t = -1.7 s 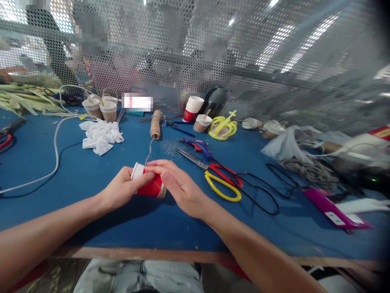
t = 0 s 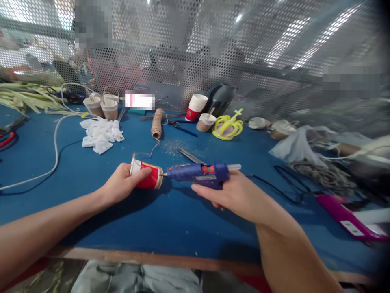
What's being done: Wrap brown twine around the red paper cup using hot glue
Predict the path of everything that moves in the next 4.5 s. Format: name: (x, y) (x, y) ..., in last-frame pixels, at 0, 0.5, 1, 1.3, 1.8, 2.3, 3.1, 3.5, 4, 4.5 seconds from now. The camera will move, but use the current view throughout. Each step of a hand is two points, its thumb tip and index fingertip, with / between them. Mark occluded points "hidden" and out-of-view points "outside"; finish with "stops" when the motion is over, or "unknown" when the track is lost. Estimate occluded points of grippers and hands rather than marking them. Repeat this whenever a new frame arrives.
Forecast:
blue hot glue gun: (202, 174) (199, 180) (197, 184) (197, 187) (199, 182) (201, 178) (203, 175) (200, 175) stops
left hand: (154, 169)/(151, 183) (153, 167)/(152, 179) (152, 165)/(151, 177) (151, 165)/(149, 177) (152, 168)/(153, 179) (152, 172)/(149, 185) (152, 175)/(149, 188) stops
right hand: (192, 186)/(209, 199) (191, 190)/(195, 197) (192, 190)/(193, 196) (189, 193)/(199, 200) (191, 189)/(194, 195) (193, 184)/(195, 192) (195, 182)/(192, 187) (191, 183)/(206, 203) (193, 184)/(194, 194) (192, 185)/(206, 204)

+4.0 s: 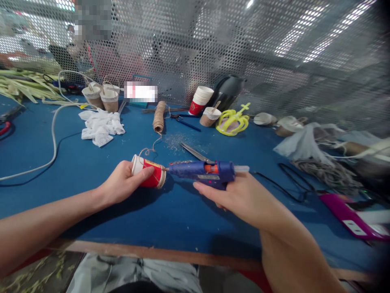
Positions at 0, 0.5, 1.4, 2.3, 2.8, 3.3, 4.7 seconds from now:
blue hot glue gun: (206, 172) (205, 173) (205, 174) (205, 175) (205, 175) (205, 177) (204, 184)
right hand: (197, 180)/(197, 190) (196, 181)/(210, 200) (199, 181)/(197, 191) (199, 182)/(192, 188) (199, 182)/(191, 187) (200, 183)/(195, 191) (200, 188)/(197, 198)

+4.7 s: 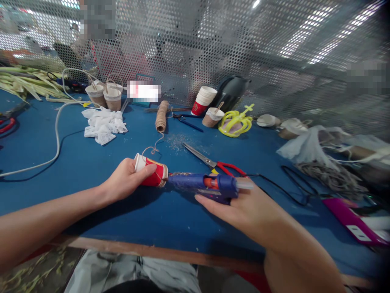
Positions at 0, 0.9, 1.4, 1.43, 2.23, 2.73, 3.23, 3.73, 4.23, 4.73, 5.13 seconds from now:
red and white paper cup: (151, 171) (151, 170) (150, 168) (151, 168) (152, 171) (150, 168) (149, 166) (153, 178) stops
blue hot glue gun: (206, 185) (205, 186) (213, 178) (214, 178) (212, 174) (222, 134) (208, 139) (218, 146) stops
brown twine strand: (154, 149) (154, 148) (154, 147) (155, 146) (155, 147) (155, 145) (155, 143) (152, 145) (176, 149) (174, 152) (172, 151)
left hand: (158, 166)/(157, 178) (157, 164)/(160, 177) (155, 169)/(155, 181) (155, 169)/(155, 182) (156, 177)/(151, 188) (154, 166)/(152, 179) (155, 163)/(150, 176) (158, 178)/(145, 189) (161, 165)/(155, 178) (162, 168)/(154, 181) (161, 171)/(154, 184)
right hand: (202, 189)/(198, 198) (200, 193)/(198, 200) (207, 184)/(199, 190) (207, 183)/(199, 190) (203, 181)/(197, 186) (212, 141)/(214, 145) (205, 136)/(207, 137) (146, 162)/(145, 161) (179, 142)/(180, 144) (175, 146)/(176, 147) (172, 148)/(172, 150)

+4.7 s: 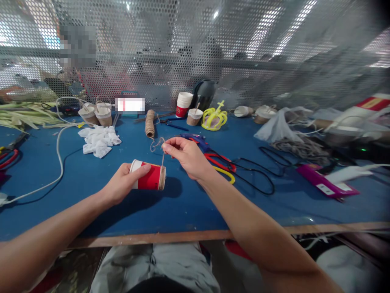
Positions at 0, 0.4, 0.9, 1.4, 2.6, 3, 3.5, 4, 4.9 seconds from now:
red and white paper cup: (148, 176) (148, 175) (148, 176) (147, 175) (140, 166) (144, 163) (142, 169) (150, 177) (148, 175)
brown twine strand: (163, 151) (161, 151) (159, 151) (156, 152) (146, 146) (148, 145) (149, 148) (148, 152) (143, 148)
left hand: (154, 165)/(150, 178) (153, 167)/(150, 180) (154, 173)/(150, 186) (152, 176)/(149, 187) (139, 149)/(145, 157) (145, 160)/(152, 165) (148, 160)/(152, 163) (156, 176)/(154, 181) (152, 165)/(151, 179)
right hand: (162, 146)/(163, 147) (160, 149)/(161, 150) (158, 153)/(160, 155) (157, 156)/(158, 159) (154, 168)/(156, 167) (162, 148)/(162, 159) (158, 163)/(162, 168) (159, 155)/(150, 157) (186, 134)/(188, 135)

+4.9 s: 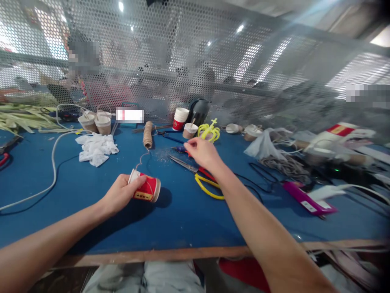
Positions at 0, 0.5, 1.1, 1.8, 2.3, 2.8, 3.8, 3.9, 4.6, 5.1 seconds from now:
red and white paper cup: (145, 187) (143, 181) (140, 179) (141, 179) (141, 179) (141, 179) stops
blue hot glue gun: (183, 151) (190, 146) (182, 173) (180, 179) (180, 181) (181, 179) (181, 176) stops
left hand: (149, 177)/(148, 191) (146, 175)/(146, 189) (144, 168)/(143, 179) (143, 169)/(143, 179) (144, 169)/(144, 179) (143, 169)/(144, 181) (143, 172)/(142, 185) (143, 172)/(142, 186) (144, 175)/(137, 191) (144, 176)/(137, 191)
right hand: (183, 147)/(184, 149) (190, 151)/(190, 149) (175, 183)/(183, 191) (176, 187)/(174, 190) (176, 190)/(176, 192) (177, 186)/(176, 190) (177, 184)/(179, 190) (177, 183)/(179, 190) (175, 183)/(180, 191) (176, 184)/(182, 192)

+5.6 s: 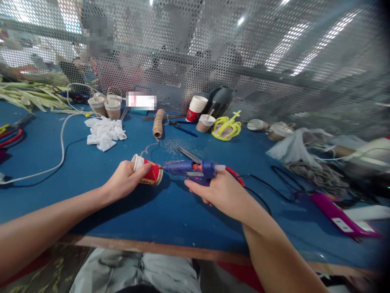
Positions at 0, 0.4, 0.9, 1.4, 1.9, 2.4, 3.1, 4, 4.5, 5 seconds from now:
blue hot glue gun: (194, 169) (192, 168) (194, 169) (194, 170) (194, 170) (196, 172) (193, 179) (201, 171) (200, 169) (206, 139)
left hand: (150, 165)/(142, 179) (150, 165)/(145, 180) (151, 165)/(141, 180) (150, 164)/(143, 180) (151, 165)/(143, 180) (150, 165)/(145, 179) (151, 165)/(149, 177) (149, 170)/(141, 185) (151, 175)/(139, 190) (149, 168)/(140, 184)
right hand: (187, 180)/(193, 190) (186, 179)/(194, 189) (188, 180)/(193, 189) (186, 180)/(192, 188) (187, 181)/(191, 187) (188, 182)/(191, 189) (188, 189)/(200, 199) (191, 182)/(199, 192) (190, 180)/(197, 188) (201, 141)/(200, 149)

